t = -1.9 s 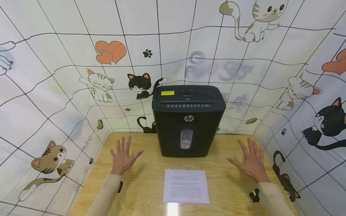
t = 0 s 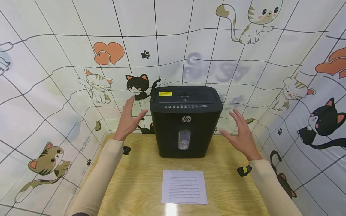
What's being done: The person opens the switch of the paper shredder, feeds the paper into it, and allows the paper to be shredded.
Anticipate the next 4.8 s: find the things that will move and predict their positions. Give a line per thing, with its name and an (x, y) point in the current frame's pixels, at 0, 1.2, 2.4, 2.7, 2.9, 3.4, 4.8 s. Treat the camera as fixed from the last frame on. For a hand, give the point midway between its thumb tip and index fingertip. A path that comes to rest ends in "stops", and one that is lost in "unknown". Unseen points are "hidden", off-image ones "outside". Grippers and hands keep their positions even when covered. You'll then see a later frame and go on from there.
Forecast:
left hand: (142, 104) (157, 87) (183, 84) (184, 86) (186, 86) (186, 91) (186, 91)
right hand: (228, 122) (216, 115) (216, 112) stops

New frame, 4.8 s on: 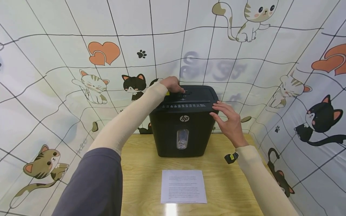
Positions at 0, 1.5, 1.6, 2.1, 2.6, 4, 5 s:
left hand: (183, 91) (184, 86) (184, 85) (176, 81) (166, 81) (145, 119) (151, 154)
right hand: (214, 111) (214, 111) (215, 111) (214, 111) (214, 111) (220, 124) (212, 155)

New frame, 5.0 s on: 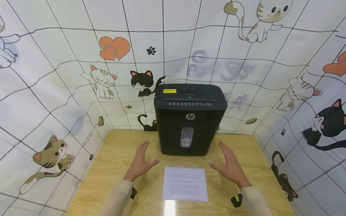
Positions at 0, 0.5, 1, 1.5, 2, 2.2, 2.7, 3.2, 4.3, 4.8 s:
left hand: (156, 151) (166, 168) (174, 180) (176, 184) (176, 185) (176, 185) (177, 185) (176, 185) (169, 173) (169, 175)
right hand: (216, 154) (206, 167) (200, 176) (198, 181) (198, 180) (198, 179) (198, 178) (198, 178) (196, 172) (199, 171)

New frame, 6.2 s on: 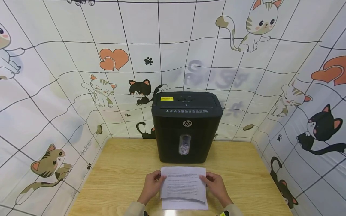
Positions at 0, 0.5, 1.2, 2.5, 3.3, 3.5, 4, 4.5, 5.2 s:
white printed paper sheet: (183, 184) (184, 180) (186, 169) (185, 141) (186, 121) (185, 115) (186, 103) (187, 94) (187, 95)
left hand: (167, 177) (168, 175) (169, 163) (166, 136) (165, 116) (165, 110) (165, 98) (166, 91) (169, 90)
right hand: (202, 177) (204, 175) (206, 164) (208, 138) (211, 116) (211, 110) (212, 96) (212, 87) (211, 88)

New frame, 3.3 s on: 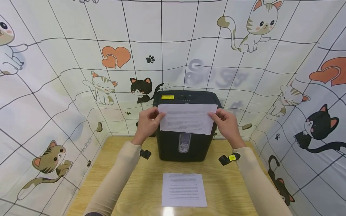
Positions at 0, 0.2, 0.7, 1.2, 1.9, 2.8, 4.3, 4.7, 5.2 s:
white printed paper sheet: (187, 119) (186, 113) (187, 101) (188, 93) (188, 93) (188, 96) (187, 101) (188, 104) hidden
left hand: (166, 114) (166, 108) (167, 96) (168, 89) (170, 89) (171, 92) (170, 99) (173, 98) (169, 99)
right hand: (211, 114) (212, 109) (213, 94) (213, 86) (211, 87) (210, 92) (209, 98) (206, 98) (205, 100)

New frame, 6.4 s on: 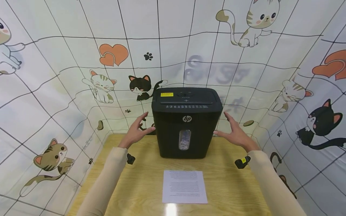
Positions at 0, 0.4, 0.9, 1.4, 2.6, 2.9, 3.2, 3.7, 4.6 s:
left hand: (153, 121) (153, 135) (154, 150) (162, 162) (175, 186) (176, 187) (176, 187) (177, 187) (174, 181)
right hand: (223, 122) (220, 134) (214, 149) (207, 161) (196, 182) (197, 182) (197, 182) (196, 182) (195, 185)

